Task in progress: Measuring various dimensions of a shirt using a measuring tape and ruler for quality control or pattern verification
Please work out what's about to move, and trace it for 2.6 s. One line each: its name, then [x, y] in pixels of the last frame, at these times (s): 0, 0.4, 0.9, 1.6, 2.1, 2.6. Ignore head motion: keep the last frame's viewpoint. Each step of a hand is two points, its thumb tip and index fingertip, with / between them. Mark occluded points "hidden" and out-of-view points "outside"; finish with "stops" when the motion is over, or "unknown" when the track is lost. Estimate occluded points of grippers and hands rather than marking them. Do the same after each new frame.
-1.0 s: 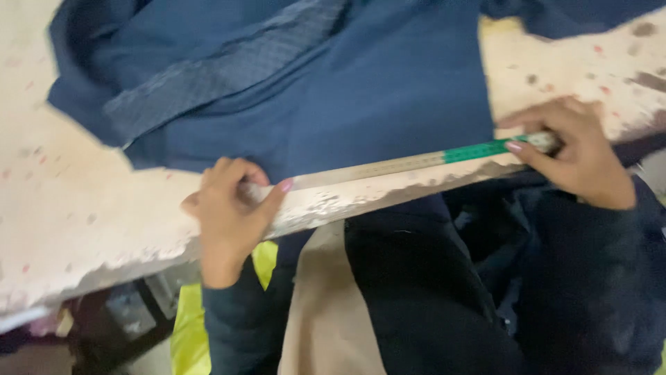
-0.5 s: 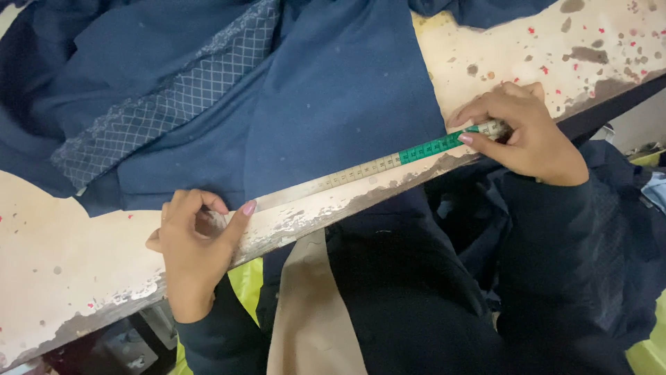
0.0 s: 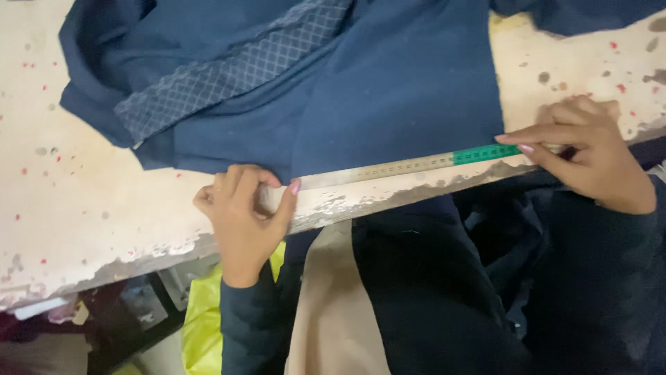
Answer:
multicolored measuring tape: [406, 166] [404, 166] [410, 165] [411, 166] [375, 230] [287, 296]
left hand: [293, 182]/[276, 190] [293, 181]/[275, 182] [294, 180]/[273, 187] [296, 183]/[273, 188] [376, 280]/[371, 233] [156, 326]/[162, 334]
right hand: [524, 149]/[502, 136] [524, 149]/[505, 133] [525, 145]/[522, 103] [526, 146]/[528, 104] [443, 237]/[433, 212] [415, 284]/[391, 269]

